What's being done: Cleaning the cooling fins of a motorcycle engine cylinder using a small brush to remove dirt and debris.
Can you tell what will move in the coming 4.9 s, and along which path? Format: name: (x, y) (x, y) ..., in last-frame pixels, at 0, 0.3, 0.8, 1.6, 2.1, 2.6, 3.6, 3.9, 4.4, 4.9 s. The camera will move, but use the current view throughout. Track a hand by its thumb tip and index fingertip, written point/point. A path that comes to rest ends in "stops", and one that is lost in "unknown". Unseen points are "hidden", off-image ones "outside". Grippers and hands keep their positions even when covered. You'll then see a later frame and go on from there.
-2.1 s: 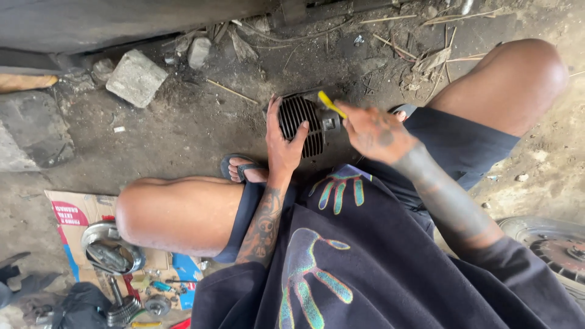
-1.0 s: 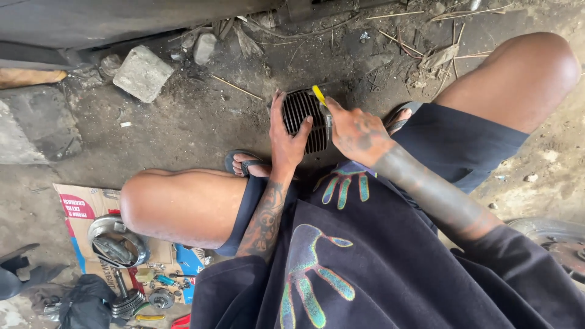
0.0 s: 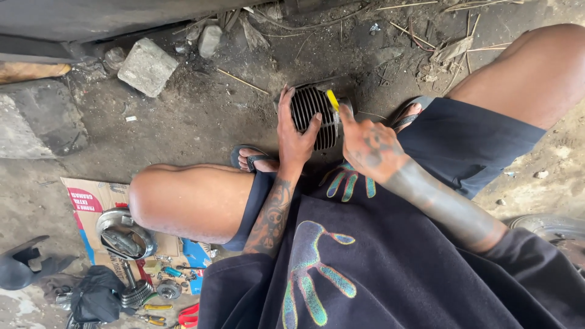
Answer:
finned metal engine cylinder: (314, 117) (313, 116) (313, 118) (311, 116) (312, 118) (312, 119) (314, 119) (315, 118) (314, 115) (315, 105)
small yellow wire brush: (336, 105) (335, 105) (336, 107) (333, 106) (332, 100) (336, 115) (338, 100) (378, 90) (376, 73) (352, 69)
left hand: (320, 112)/(294, 86) (317, 111)/(292, 86) (317, 109)/(291, 85) (316, 110)/(291, 85) (317, 111)/(292, 87) (315, 112)/(290, 86) (316, 113)/(290, 88) (317, 115)/(291, 89) (311, 122)/(291, 93) (297, 137)/(293, 81)
right hand: (353, 138)/(340, 101) (351, 138)/(339, 103) (351, 134)/(343, 102) (350, 132)/(341, 97) (348, 129)/(340, 102) (352, 132)/(342, 103) (351, 121)/(342, 87) (384, 106)/(377, 84) (387, 73)/(385, 76) (341, 77)/(354, 75)

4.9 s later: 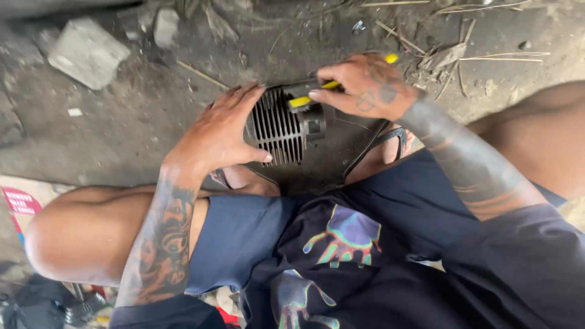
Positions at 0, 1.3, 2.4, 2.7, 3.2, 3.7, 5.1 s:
finned metal engine cylinder: (284, 125) (282, 116) stops
left hand: (260, 162)/(258, 93) (265, 152)/(258, 80) stops
right hand: (316, 96)/(333, 93) (323, 93)/(352, 94) (322, 91)/(349, 92) (321, 90)/(347, 91) (321, 94)/(349, 93) (321, 94)/(349, 94) (319, 88)/(334, 88)

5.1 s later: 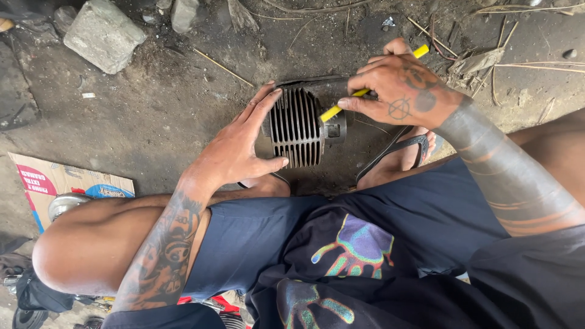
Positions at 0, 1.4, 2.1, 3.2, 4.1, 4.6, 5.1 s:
small yellow wire brush: (360, 93) (350, 88) (358, 70) (353, 75) (353, 65) stops
right hand: (341, 104)/(357, 104) (338, 96)/(344, 95) (340, 90)/(348, 87) (338, 94)/(345, 89) (334, 80)/(345, 75) (338, 81)/(348, 77) (338, 80)/(348, 80)

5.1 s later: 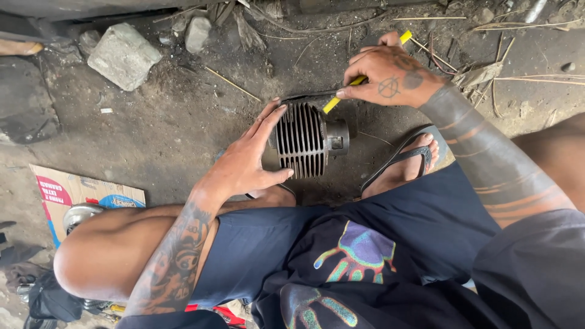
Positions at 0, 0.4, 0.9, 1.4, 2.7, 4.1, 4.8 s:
small yellow wire brush: (358, 81) (362, 99) (359, 112) (356, 111) (356, 160) stops
right hand: (342, 94)/(353, 94) (346, 105)/(349, 106) (343, 112)/(344, 110) (345, 116)/(352, 120) (343, 161)/(357, 165) stops

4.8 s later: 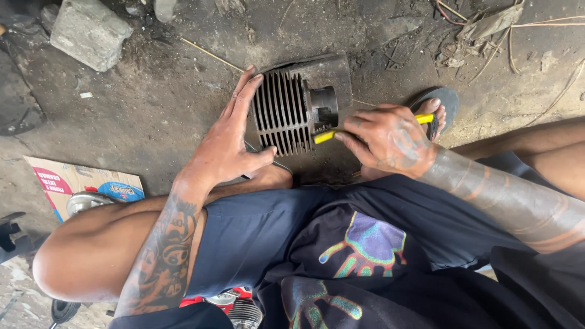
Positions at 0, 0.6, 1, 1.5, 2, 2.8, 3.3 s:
small yellow wire brush: (349, 132) (347, 137) (348, 130) (408, 65) (333, 121) (323, 116) (329, 115)
right hand: (340, 136)/(357, 143) (340, 134)/(359, 143) (342, 133)/(360, 139) (389, 81)/(400, 77) (323, 143)/(335, 113) (321, 135)/(327, 100) (326, 144)/(331, 102)

